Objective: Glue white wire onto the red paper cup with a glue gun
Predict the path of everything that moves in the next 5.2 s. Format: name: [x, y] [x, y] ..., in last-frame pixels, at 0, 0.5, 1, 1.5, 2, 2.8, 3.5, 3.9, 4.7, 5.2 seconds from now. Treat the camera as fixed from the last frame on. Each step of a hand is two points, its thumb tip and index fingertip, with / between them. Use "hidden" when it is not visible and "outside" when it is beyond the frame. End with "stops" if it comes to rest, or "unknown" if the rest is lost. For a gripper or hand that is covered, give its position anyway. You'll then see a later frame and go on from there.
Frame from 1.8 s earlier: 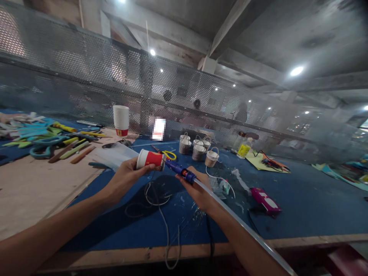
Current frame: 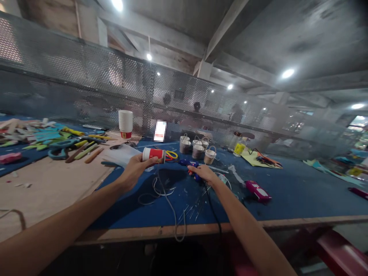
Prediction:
red and white paper cup: [154, 155] [153, 157] [155, 155] [158, 157] [160, 160] [168, 157] [167, 160] stops
blue glue gun: [191, 166] [187, 170] [183, 168] stops
white wire: [173, 210] [173, 210] [172, 208] [179, 202] [182, 202] [184, 197] stops
left hand: [159, 158]/[159, 156] [159, 159]/[159, 158] [160, 158]/[160, 155] [162, 161]/[162, 159] [165, 163]/[165, 163] [174, 160]/[173, 160] [172, 164]/[172, 163] stops
right hand: [188, 166]/[190, 175] [188, 169]/[195, 173] [158, 169]/[156, 175] [173, 163]/[173, 166] [176, 158]/[175, 159] [183, 156]/[182, 156] [180, 156]/[179, 157] stops

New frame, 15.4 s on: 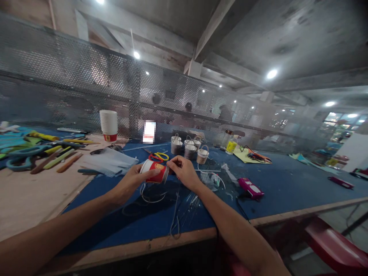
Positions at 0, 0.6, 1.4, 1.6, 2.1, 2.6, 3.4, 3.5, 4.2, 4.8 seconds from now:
red and white paper cup: [155, 172] [154, 171] [154, 171] [154, 171] [154, 171] [155, 170] [155, 171] [155, 170] [155, 163] [149, 156]
left hand: [162, 170]/[161, 172] [160, 170]/[160, 171] [161, 171]/[160, 172] [160, 171]/[160, 173] [161, 171]/[160, 172] [160, 172]/[160, 174] [161, 175]/[158, 179] [160, 173]/[160, 175] [160, 171]/[160, 166] [151, 159]/[154, 158]
right hand: [168, 162]/[169, 166] [169, 162]/[170, 166] [168, 163]/[169, 166] [168, 163]/[169, 166] [168, 162]/[169, 166] [167, 163]/[169, 166] [167, 163]/[168, 166] [169, 160]/[168, 165] [170, 161]/[168, 160] [177, 160]/[174, 156]

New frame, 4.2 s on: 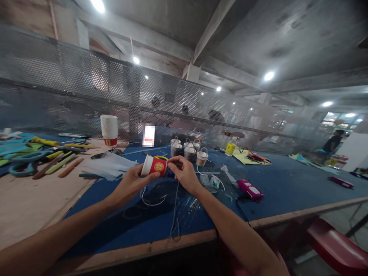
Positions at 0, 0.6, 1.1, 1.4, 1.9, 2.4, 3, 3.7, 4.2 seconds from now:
red and white paper cup: [155, 166] [149, 159] [148, 163] [140, 171] [140, 174] [141, 175] [143, 174] [141, 168] [138, 168]
blue glue gun: [171, 173] [171, 173] [182, 176] [183, 174] [188, 169] [192, 159] [181, 156] [171, 171] [167, 175]
left hand: [160, 173]/[160, 169] [152, 162]/[154, 161] [150, 164]/[151, 162] [141, 168]/[143, 167] [139, 170]/[141, 171] [143, 177]/[141, 173] [145, 174]/[144, 171] [143, 167]/[143, 166] [142, 167]/[141, 165]
right hand: [169, 164]/[168, 163] [177, 162]/[174, 159] [184, 181]/[191, 185] [187, 178]/[193, 185] [191, 170]/[189, 174] [192, 165]/[190, 164] [176, 162]/[176, 164] [165, 177]/[168, 175] [164, 181]/[169, 180]

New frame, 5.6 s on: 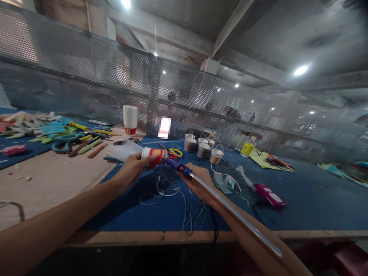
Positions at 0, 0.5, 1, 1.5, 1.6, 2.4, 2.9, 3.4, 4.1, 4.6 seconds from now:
blue glue gun: [181, 168] [182, 168] [182, 167] [183, 166] [183, 166] [192, 157] [193, 159] [192, 162] hidden hidden
right hand: [180, 175]/[184, 173] [180, 174]/[185, 173] [181, 173]/[186, 173] [181, 172]/[187, 173] [181, 172]/[187, 173] [186, 162]/[190, 166] [189, 162]/[192, 169] [189, 167]/[202, 173] [171, 167]/[171, 170] [173, 163]/[172, 168]

